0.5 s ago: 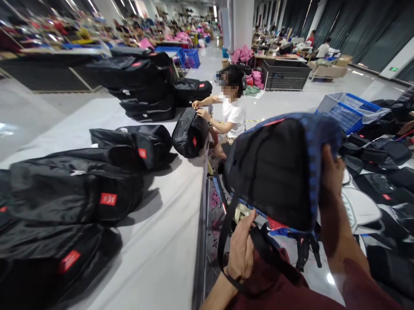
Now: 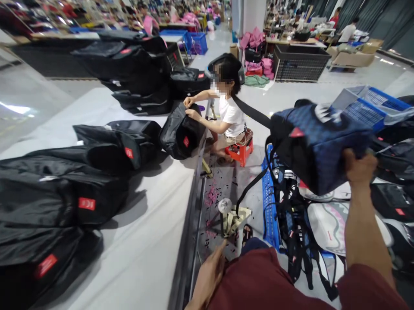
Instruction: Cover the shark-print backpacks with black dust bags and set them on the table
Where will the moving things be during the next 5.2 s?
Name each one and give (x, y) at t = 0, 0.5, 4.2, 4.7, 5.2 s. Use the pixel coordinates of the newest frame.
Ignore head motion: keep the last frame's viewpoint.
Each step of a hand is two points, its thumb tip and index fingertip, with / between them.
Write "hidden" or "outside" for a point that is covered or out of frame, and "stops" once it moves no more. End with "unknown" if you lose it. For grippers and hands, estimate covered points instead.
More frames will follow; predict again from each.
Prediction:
blue checkered shark-print backpack: (320, 146) (276, 163) stops
left hand: (223, 257)/(229, 241) (228, 250)/(233, 242) outside outside outside
right hand: (334, 148)/(334, 155) (278, 200)/(279, 202) (156, 259)/(168, 247) (143, 287)/(157, 266) (154, 296)/(157, 288)

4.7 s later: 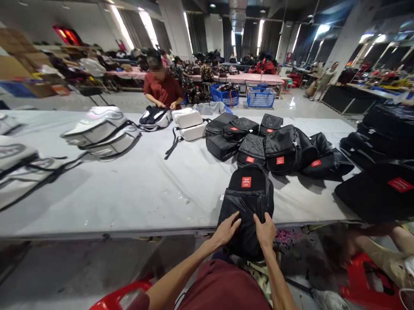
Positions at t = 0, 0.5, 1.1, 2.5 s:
blue checkered shark backpack with black lining: (246, 209) (252, 176) (249, 176) (263, 219)
left hand: (239, 221)/(240, 212) (246, 174)/(242, 170) (240, 176)/(242, 178) (253, 187)/(251, 194)
right hand: (256, 213)/(261, 214) (254, 224)/(252, 220) (263, 181)/(265, 192) (285, 238)/(290, 237)

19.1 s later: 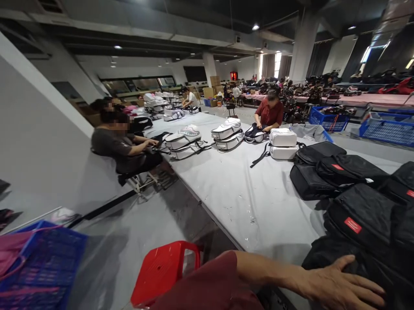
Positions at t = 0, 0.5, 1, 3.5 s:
black-covered backpack with red label: (343, 269) (326, 258) (384, 307) outside
left hand: (354, 306)/outside (347, 290)/(349, 271) (350, 283)/(361, 288) outside

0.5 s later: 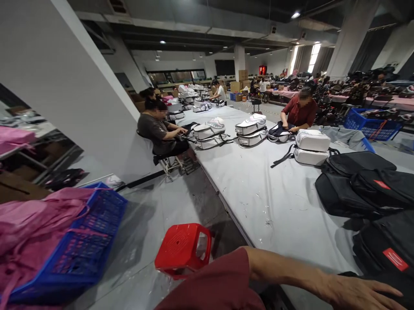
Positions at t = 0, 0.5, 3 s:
black-covered backpack with red label: (359, 288) outside outside

